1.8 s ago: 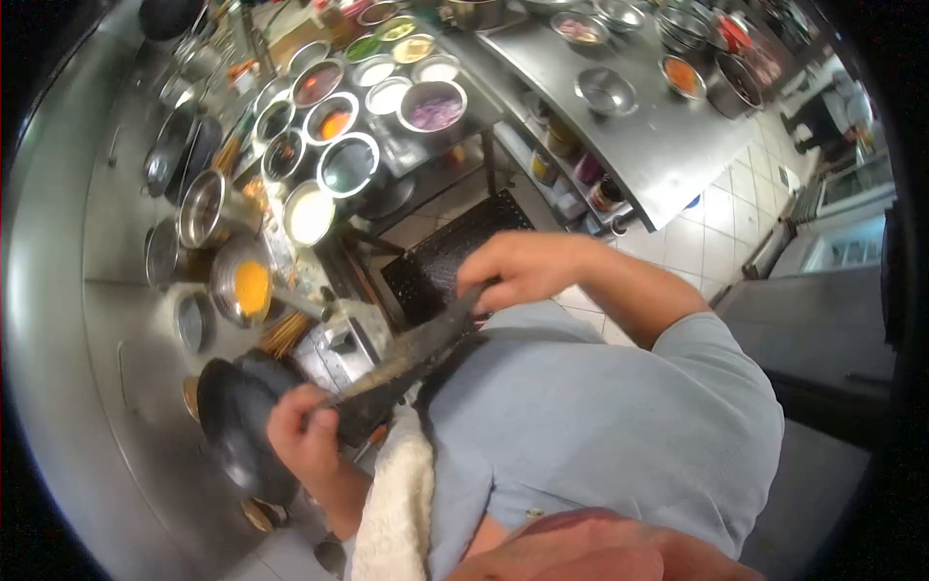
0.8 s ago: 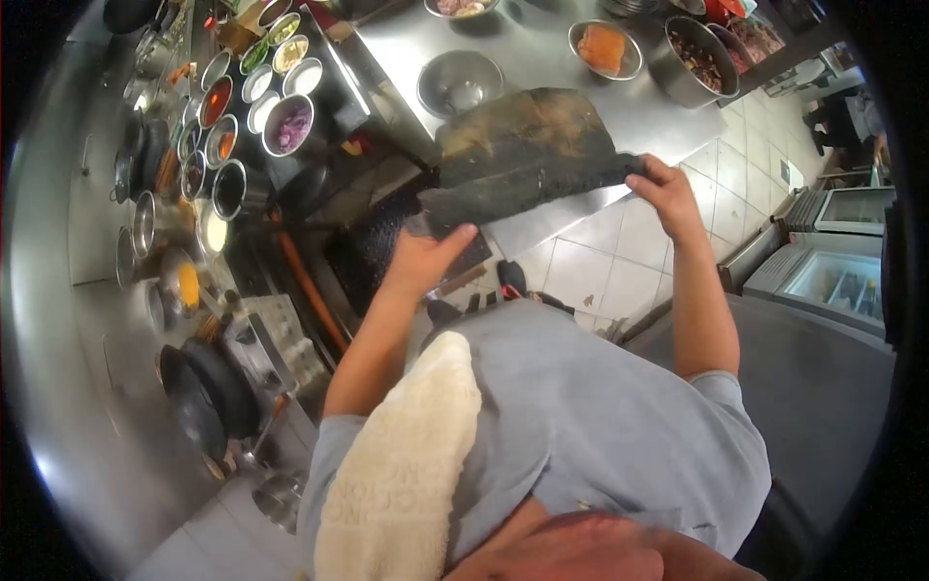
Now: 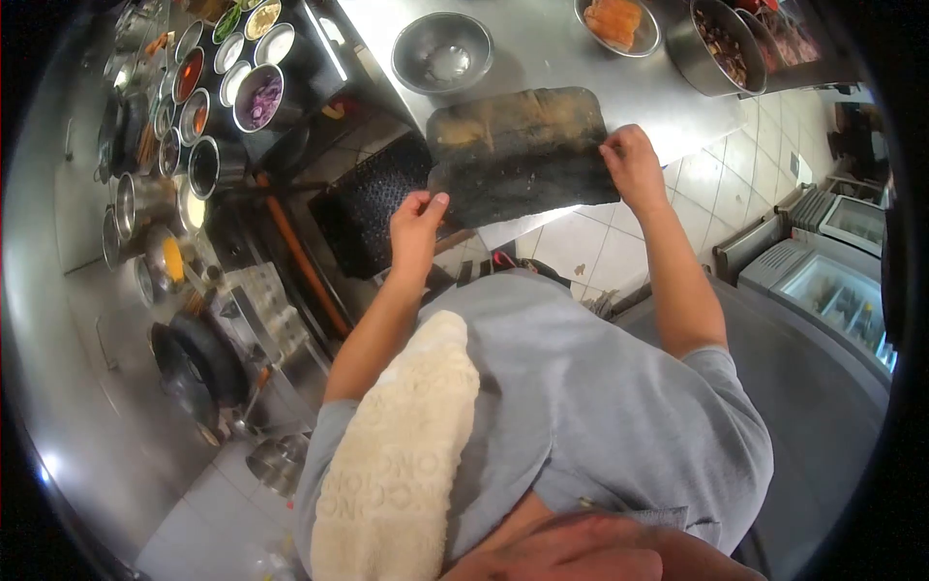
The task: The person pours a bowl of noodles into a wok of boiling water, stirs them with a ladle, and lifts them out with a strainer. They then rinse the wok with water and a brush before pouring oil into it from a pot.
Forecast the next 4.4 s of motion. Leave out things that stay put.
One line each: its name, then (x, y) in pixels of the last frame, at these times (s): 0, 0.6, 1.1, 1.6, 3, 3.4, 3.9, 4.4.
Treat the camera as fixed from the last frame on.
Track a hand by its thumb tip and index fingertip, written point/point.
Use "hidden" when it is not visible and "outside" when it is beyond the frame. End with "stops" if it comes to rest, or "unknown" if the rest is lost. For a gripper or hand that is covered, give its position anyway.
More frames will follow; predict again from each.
dark folded cloth: (523, 157) (522, 156) (538, 149) (553, 146) (563, 143) (277, 347) (287, 427) (236, 384)
left hand: (447, 195)/(443, 194) (464, 228)/(468, 207) (480, 172)/(467, 137) (504, 199)/(488, 153) (387, 273)/(381, 258) (260, 341)/(268, 322) (280, 434)/(284, 423) (237, 397)/(237, 386)
right hand: (605, 148)/(612, 142) (618, 200)/(616, 188) (605, 127)/(623, 113) (626, 106)/(633, 106) (571, 123)/(568, 110) (268, 350)/(262, 335) (205, 309)/(200, 300) (201, 301)/(193, 288)

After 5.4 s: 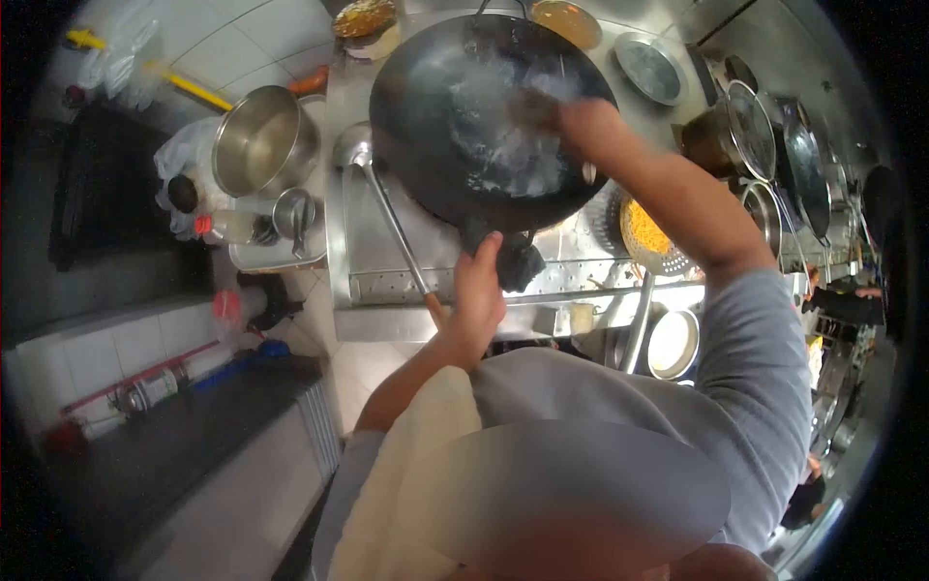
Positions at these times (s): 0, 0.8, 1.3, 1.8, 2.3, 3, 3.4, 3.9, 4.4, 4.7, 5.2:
dark folded cloth: (508, 257) (508, 256) (505, 255) (505, 256) (506, 255) (503, 251) (502, 264) (486, 331) (522, 332) (645, 307) (425, 331)
bamboo wok brush: (543, 113) (520, 176) (564, 178) (499, 173) (531, 133) (490, 155) (630, 187) (621, 129) (601, 124) (646, 175) (632, 72)
black wok: (493, 123) (497, 123) (496, 125) (498, 119) (498, 122) (498, 122) (498, 132) (500, 175) (533, 164) (601, 186) (492, 179)
left hand: (496, 231)/(497, 223) (492, 237)/(494, 235) (485, 231)/(490, 226) (482, 229)/(487, 226) (487, 235)/(486, 227) (491, 226)/(495, 224) (487, 239)/(488, 241) (480, 304)/(472, 290) (543, 324)/(514, 303) (652, 330)/(623, 319) (433, 302)/(427, 289)
right hand: (569, 128)/(572, 126) (560, 194)/(552, 176) (615, 187)/(599, 170) (540, 185)/(534, 171) (565, 161)/(561, 143) (521, 175)/(504, 146) (627, 248)/(651, 205) (638, 185)/(657, 135) (622, 168)/(620, 129) (642, 198)/(651, 158) (643, 128)/(667, 81)

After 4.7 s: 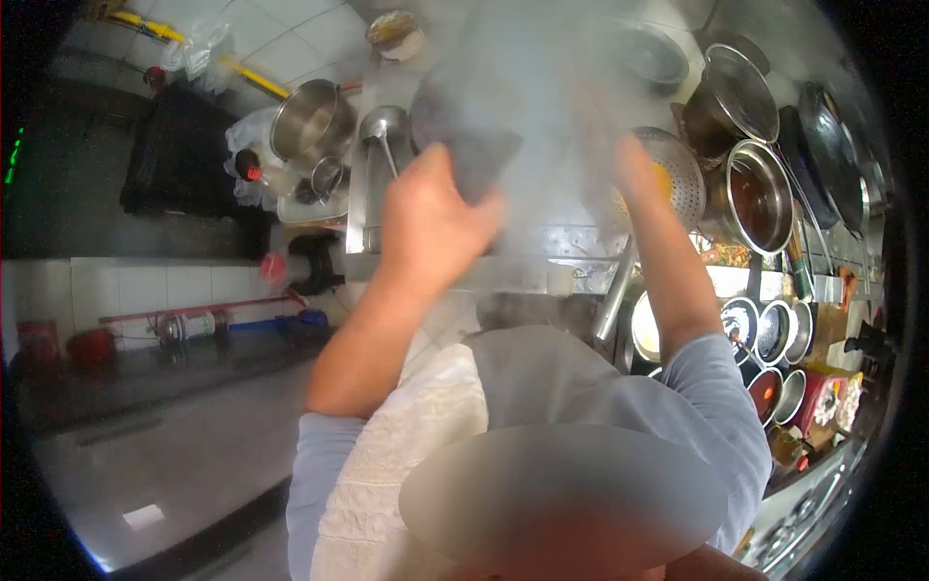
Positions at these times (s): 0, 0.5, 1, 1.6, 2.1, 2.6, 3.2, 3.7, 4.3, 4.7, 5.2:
dark folded cloth: (476, 160) (372, 230) (463, 197) (466, 195) (472, 205) (469, 203) (467, 202) (388, 253) (371, 253) (342, 272) (360, 254)
bamboo wok brush: (598, 123) (551, 29) (434, 126) (437, 135) (425, 128) (491, 98) (450, 144) (385, 174) (382, 206) stops
black wok: (501, 109) (454, 133) (482, 98) stops
wire mesh strainer: (742, 90) (742, 90) (742, 90) (742, 90) (742, 90) (742, 90) (742, 90) (742, 90) (742, 90) (742, 90) (626, 43)
left hand: (490, 182)/(459, 171) (377, 205)/(381, 201) (450, 176)/(455, 175) (453, 172)/(459, 194) (452, 190)/(464, 188) (449, 187)/(460, 187) (448, 183)/(464, 183) (379, 244)/(385, 239) (374, 252)/(364, 246) (345, 262)/(332, 262) (358, 245)/(352, 243)
right hand: (590, 142)/(601, 107) (552, 65)/(570, 24) (464, 146)/(460, 121) (474, 143)/(462, 116) (458, 143)/(446, 113) (496, 127)/(498, 95) (492, 147)/(494, 139) (406, 209)/(414, 159) (560, 167)/(554, 142) (813, 240)/(825, 228) (732, 238)/(737, 216)

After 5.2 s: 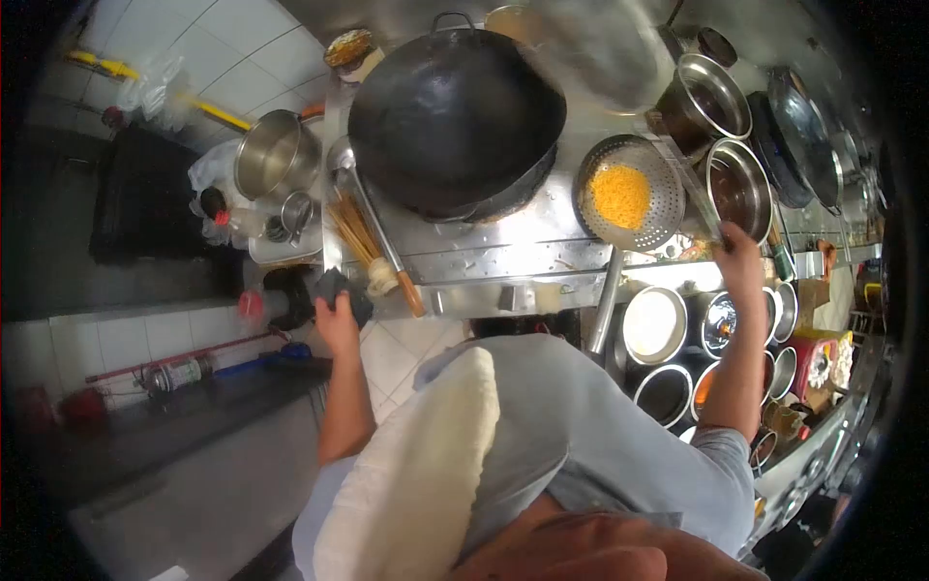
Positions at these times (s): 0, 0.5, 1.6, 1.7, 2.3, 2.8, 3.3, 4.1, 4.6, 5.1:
dark folded cloth: (344, 296) (315, 334) (323, 327) (323, 329) (313, 324) (339, 298) (524, 261) (747, 128) (742, 123) (741, 67)
wire mesh strainer: (598, 51) (444, 114) (455, 108) stops
wooden-handled metal ladle: (373, 225) (373, 225) (572, 13) (614, 4) (359, 230) (376, 223) stops
steel oil pot: (701, 105) (701, 105) (701, 105) (701, 105) (701, 105) (701, 105) (701, 105) (698, 105) (696, 98) (688, 68)
left hand: (341, 288)/(333, 285) (308, 328)/(306, 321) (319, 321)/(315, 312) (319, 323)/(315, 314) (311, 320)/(309, 312) (327, 303)/(334, 278) (499, 262)/(502, 216) (419, 342)/(419, 343) (512, 262)/(518, 261) (499, 227)/(503, 235)
right hand: (718, 244)/(721, 221) (483, 247)/(481, 229) (520, 69)/(522, 69) (566, 43)/(566, 46) (416, 305)/(399, 265) (370, 281)/(379, 259) (549, 268)/(554, 237) (747, 111)/(751, 121) (737, 104)/(741, 112) (732, 56)/(738, 62)

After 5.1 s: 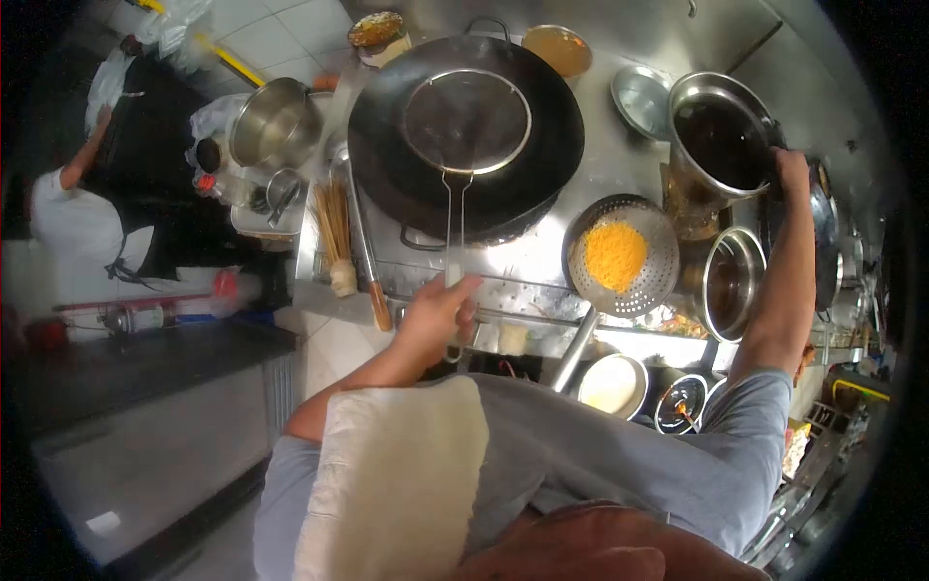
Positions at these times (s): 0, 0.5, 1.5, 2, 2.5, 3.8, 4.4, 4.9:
dark folded cloth: (777, 157) (688, 47) outside outside outside (765, 146) (745, 198) (731, 71)
wire mesh strainer: (466, 121) (482, 121) (450, 136) (435, 134) (435, 132) (469, 102) (423, 74) (478, 123)
steel oil pot: (721, 141) (633, 97) (573, 65) (558, 62) (549, 56) (700, 107) (704, 166) (680, 101)
left hand: (473, 275)/(477, 282) (418, 305)/(430, 312) (390, 303)/(408, 296) (385, 290)/(396, 305) (389, 299)/(408, 291) (423, 300)/(439, 292) (411, 298)/(422, 288) (430, 306)/(444, 296)
right hand: (771, 144)/(775, 151) (692, 54)/(701, 57) outside outside outside (756, 122)/(759, 126) (748, 179)/(751, 182) (741, 77)/(746, 81)

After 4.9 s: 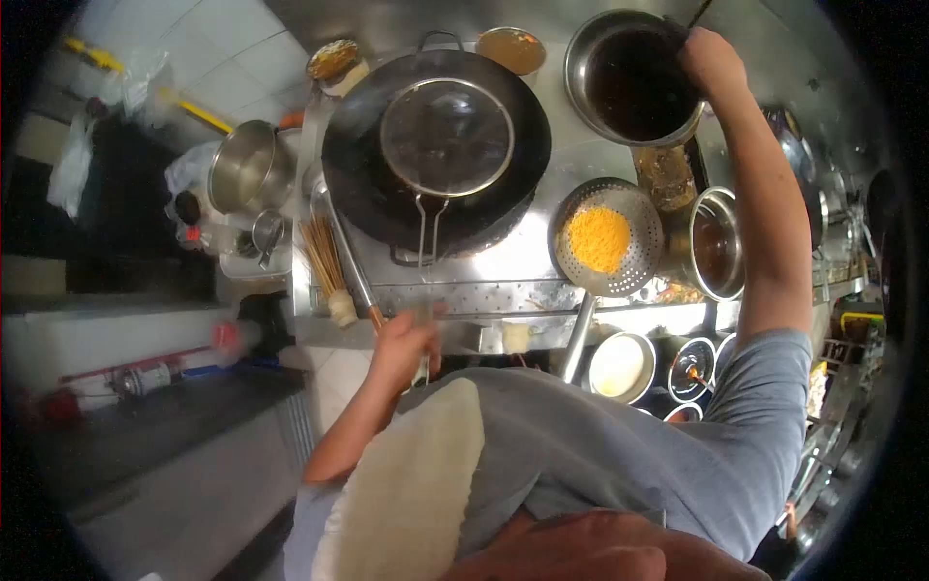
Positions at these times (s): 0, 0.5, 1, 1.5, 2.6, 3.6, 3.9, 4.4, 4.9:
dark folded cloth: (679, 41) outside outside outside (725, 133) (765, 299) (570, 349) (320, 345) (325, 332)
wire mesh strainer: (447, 137) (421, 154) (404, 149) (411, 139) (456, 119) (702, 133) (696, 143) stops
steel oil pot: (636, 80) (513, 60) (470, 59) (493, 63) (672, 110) (681, 143) stops
left hand: (431, 318)/(443, 307) (411, 325)/(425, 306) (388, 323)/(405, 305) (396, 322)/(414, 306) (451, 319)/(458, 307) (677, 242)/(676, 259) (526, 337)/(562, 338) (322, 342)/(315, 324) (350, 347)/(323, 320)
right hand: (690, 44)/(695, 47) outside outside outside (724, 117)/(725, 119) (792, 289)/(781, 281) (600, 344)/(589, 320) (422, 392)/(434, 370) (515, 421)/(521, 419)

